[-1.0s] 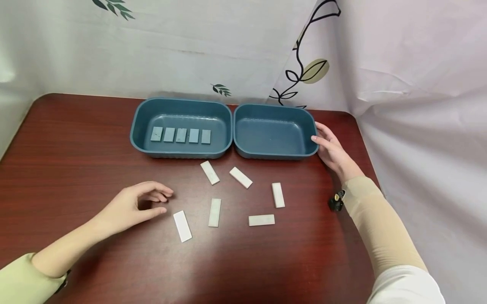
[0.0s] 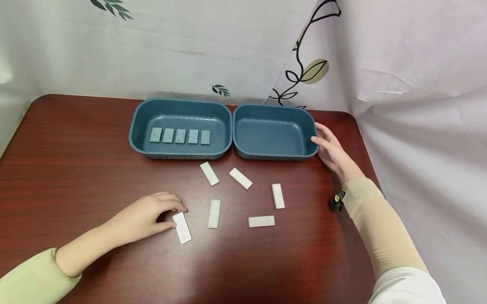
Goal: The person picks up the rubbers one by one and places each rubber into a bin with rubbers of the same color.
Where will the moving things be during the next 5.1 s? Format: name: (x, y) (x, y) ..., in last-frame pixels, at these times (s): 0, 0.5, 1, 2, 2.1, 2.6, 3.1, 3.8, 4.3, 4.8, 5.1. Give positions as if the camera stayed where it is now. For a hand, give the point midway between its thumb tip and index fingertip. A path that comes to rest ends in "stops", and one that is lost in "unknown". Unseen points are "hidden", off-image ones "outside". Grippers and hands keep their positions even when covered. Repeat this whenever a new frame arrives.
white rectangular eraser: (182, 228) (181, 229) (181, 229) (184, 223) (187, 220) (203, 184) (224, 153) (246, 127) (250, 126) (250, 132) (249, 135)
left hand: (176, 222) (175, 222) (172, 225) (176, 220) (179, 215) (195, 179) (218, 143) (244, 114) (249, 114) (250, 121) (250, 125)

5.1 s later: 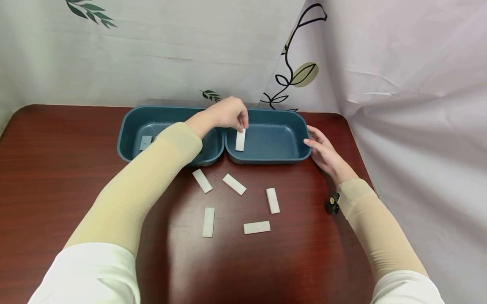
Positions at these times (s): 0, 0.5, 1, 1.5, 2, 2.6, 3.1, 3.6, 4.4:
left hand: (241, 129) (241, 130) (240, 131) (239, 131) (240, 131) (238, 119) (220, 134) (208, 157) (203, 190)

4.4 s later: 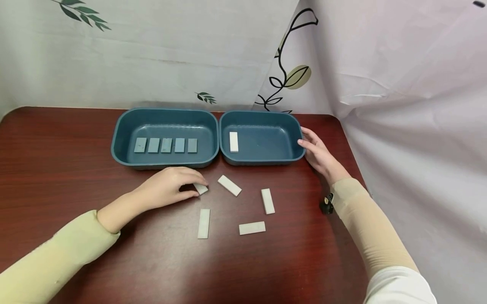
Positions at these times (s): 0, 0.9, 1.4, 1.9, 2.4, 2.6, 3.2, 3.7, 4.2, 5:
white rectangular eraser: (199, 186) (197, 187) (196, 188) (192, 190) (189, 192) (187, 192) (185, 194) (192, 189) (203, 170) (220, 141)
left hand: (197, 191) (192, 186) (189, 185) (184, 190) (182, 195) (181, 195) (174, 196) (185, 186) (197, 166) (215, 132)

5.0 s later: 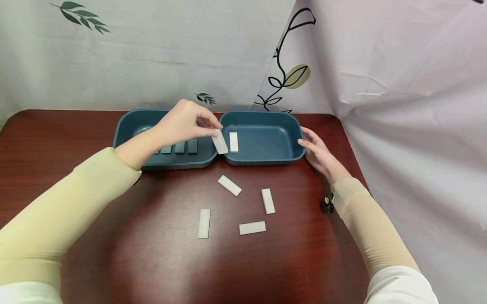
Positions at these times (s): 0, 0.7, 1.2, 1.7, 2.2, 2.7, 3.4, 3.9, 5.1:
white rectangular eraser: (219, 141) (239, 134) (244, 138) (245, 140) stops
left hand: (215, 132) (237, 122) (243, 127) (244, 129) (243, 130) (243, 131) (242, 134) (241, 134) (242, 128)

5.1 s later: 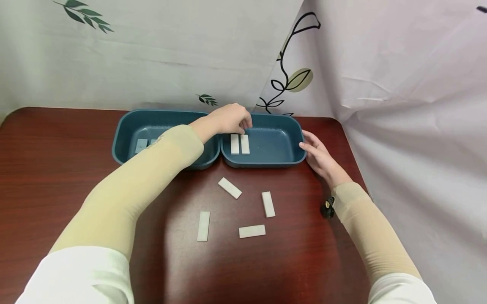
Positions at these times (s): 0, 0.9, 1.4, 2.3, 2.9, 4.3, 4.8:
left hand: (244, 130) (238, 143) (226, 167) (210, 205) (205, 215) (199, 222) (198, 223)

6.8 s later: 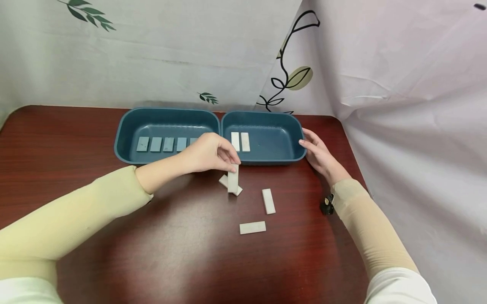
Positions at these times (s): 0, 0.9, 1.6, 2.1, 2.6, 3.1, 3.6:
white rectangular eraser: (233, 178) (251, 145) (256, 140) stops
left hand: (234, 169) (249, 134) (255, 130) stops

